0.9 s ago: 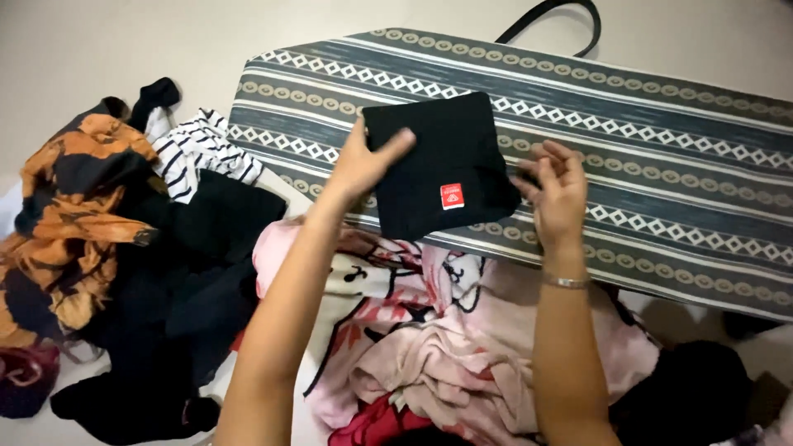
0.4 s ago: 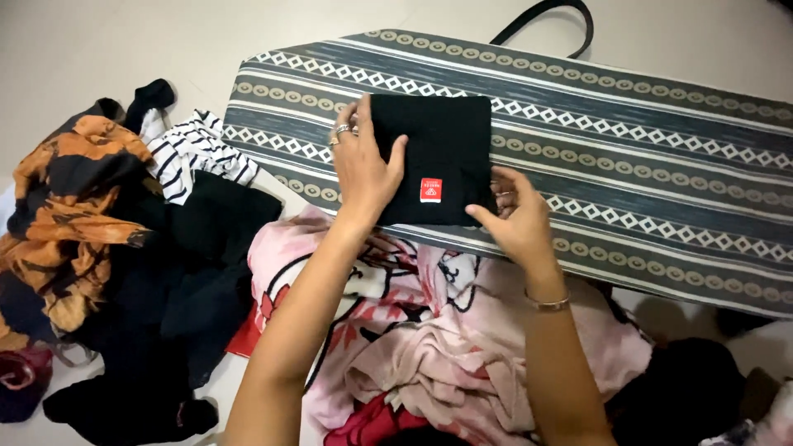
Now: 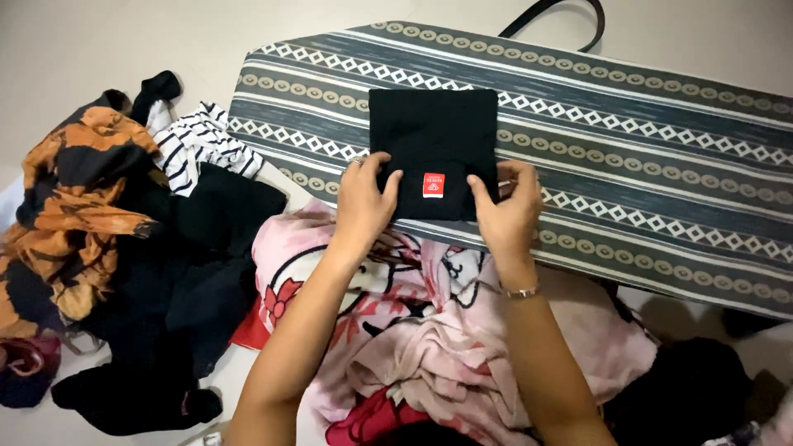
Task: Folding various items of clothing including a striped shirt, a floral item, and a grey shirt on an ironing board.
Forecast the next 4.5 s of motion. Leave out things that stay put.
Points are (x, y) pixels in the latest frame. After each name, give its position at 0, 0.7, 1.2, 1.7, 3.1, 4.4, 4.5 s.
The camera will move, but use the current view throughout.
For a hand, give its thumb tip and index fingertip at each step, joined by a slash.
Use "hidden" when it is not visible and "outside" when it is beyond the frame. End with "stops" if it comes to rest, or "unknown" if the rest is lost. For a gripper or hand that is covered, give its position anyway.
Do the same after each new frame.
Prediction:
left hand: (398, 174)/(383, 157) (386, 188)/(387, 161) (379, 149)/(389, 154) (379, 149)/(381, 162) (374, 112)/(373, 133) (391, 123)/(371, 116) (393, 140)/(374, 121)
right hand: (478, 177)/(501, 169) (492, 193)/(489, 184) (502, 159)/(504, 150) (485, 154)/(493, 157) (493, 99)/(504, 102) (499, 129)/(504, 115) (484, 148)/(491, 127)

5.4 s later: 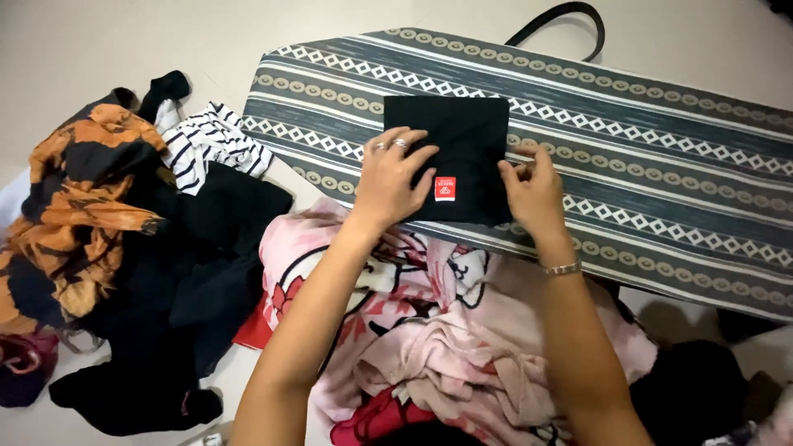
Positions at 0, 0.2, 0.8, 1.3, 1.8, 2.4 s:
left hand: (431, 170)/(432, 149) (461, 175)/(467, 150) (460, 171)/(458, 166) (409, 147)/(387, 122) (406, 154)/(389, 128) (417, 184)/(414, 160)
right hand: (502, 165)/(516, 151) (509, 166)/(517, 152) (497, 175)/(504, 169) (482, 151)/(495, 158) (488, 153)/(507, 149) (474, 155)/(486, 144)

